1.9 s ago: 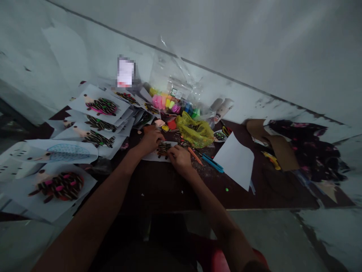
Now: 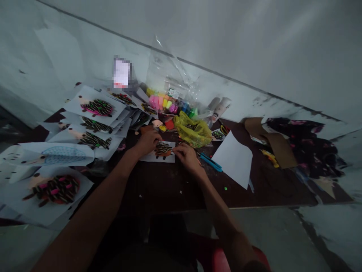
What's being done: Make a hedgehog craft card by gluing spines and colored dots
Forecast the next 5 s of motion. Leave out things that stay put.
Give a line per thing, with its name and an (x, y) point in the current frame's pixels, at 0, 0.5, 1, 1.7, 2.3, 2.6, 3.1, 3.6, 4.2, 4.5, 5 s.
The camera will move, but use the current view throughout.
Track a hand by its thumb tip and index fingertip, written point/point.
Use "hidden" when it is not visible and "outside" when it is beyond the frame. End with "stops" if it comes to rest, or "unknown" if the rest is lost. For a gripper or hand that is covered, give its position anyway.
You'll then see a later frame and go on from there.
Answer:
short brown twig: hidden hidden hidden hidden hidden (181, 138) (183, 140) (180, 150) (170, 153) stops
right hand: (175, 151)/(171, 151) (173, 151)/(170, 151) (173, 151)/(170, 151) (176, 148)/(174, 148) (183, 142)/(180, 141) (181, 144)/(179, 142) (184, 142)/(182, 139) (177, 151)/(174, 148) (173, 154)/(170, 155) (173, 153)/(169, 153) (170, 152)/(169, 154)

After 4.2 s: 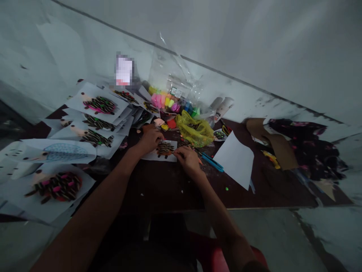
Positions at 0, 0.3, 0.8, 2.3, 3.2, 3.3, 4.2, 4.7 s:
short brown twig: hidden hidden hidden (183, 139) (169, 153) (168, 153) (166, 153) hidden
right hand: (175, 153)/(172, 154) (174, 152)/(171, 152) (172, 151)/(171, 153) (185, 141)/(185, 140) (170, 153)/(166, 152) (169, 153)/(166, 153) (167, 153)/(165, 154) (184, 146)/(180, 145)

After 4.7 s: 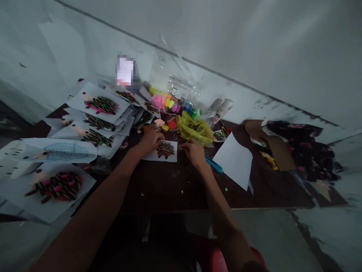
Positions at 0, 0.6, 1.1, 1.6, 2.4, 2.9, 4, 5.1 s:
short brown twig: (181, 145) (186, 139) (173, 154) (171, 154) (170, 153) hidden hidden hidden
right hand: (184, 147)/(180, 145) (187, 141)/(184, 141) (175, 154)/(172, 155) (173, 154)/(170, 155) (171, 154)/(168, 155) (183, 149)/(180, 150) (184, 149)/(176, 145) (174, 149)/(169, 140)

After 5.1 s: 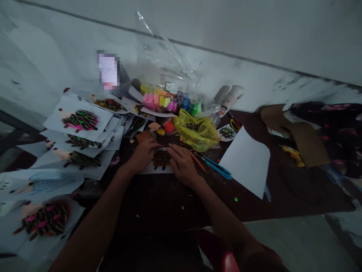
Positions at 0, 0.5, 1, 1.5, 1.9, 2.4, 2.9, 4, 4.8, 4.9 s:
left hand: (152, 149)/(163, 148) (149, 146)/(159, 141) (147, 143)/(156, 139) (149, 143)/(157, 140) (149, 143)/(158, 140) (149, 144)/(158, 140) (150, 144)/(158, 141) (155, 149)/(158, 149) (153, 154)/(157, 154) (154, 154)/(157, 154)
right hand: (170, 159)/(165, 148) (149, 167)/(154, 146) (142, 166)/(153, 147) (144, 168)/(154, 148) (143, 170)/(155, 148) (143, 169)/(154, 148) (142, 171)/(154, 149) (177, 146)/(175, 148) (177, 149)/(175, 151) (177, 149)/(175, 151)

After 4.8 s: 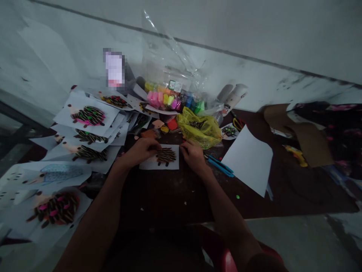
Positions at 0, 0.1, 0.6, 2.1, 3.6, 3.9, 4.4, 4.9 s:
left hand: (158, 151)/(161, 151) (158, 151)/(161, 151) (157, 150)/(162, 152) (155, 143)/(159, 142) (154, 142)/(161, 142) (154, 137)/(160, 136) (148, 135)/(154, 136) (150, 133)/(154, 133)
right hand: (180, 146)/(178, 148) (180, 146)/(178, 148) (180, 147)/(178, 149) (183, 148)/(179, 146) (181, 149)/(179, 149) (185, 146)/(183, 145) (186, 148)/(183, 147) (190, 144)/(188, 143)

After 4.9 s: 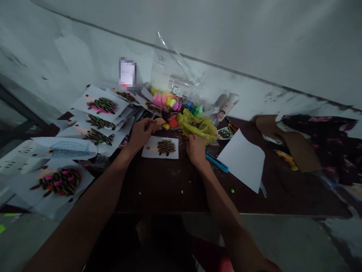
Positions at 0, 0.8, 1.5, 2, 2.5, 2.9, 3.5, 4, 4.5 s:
left hand: (153, 125)/(157, 126) (152, 122)/(154, 120) (150, 121)/(151, 114) (153, 123)/(154, 122) (154, 124)/(153, 126) (155, 123)/(153, 129) (158, 125)/(155, 132) (155, 126)/(158, 124) (156, 131)/(161, 129)

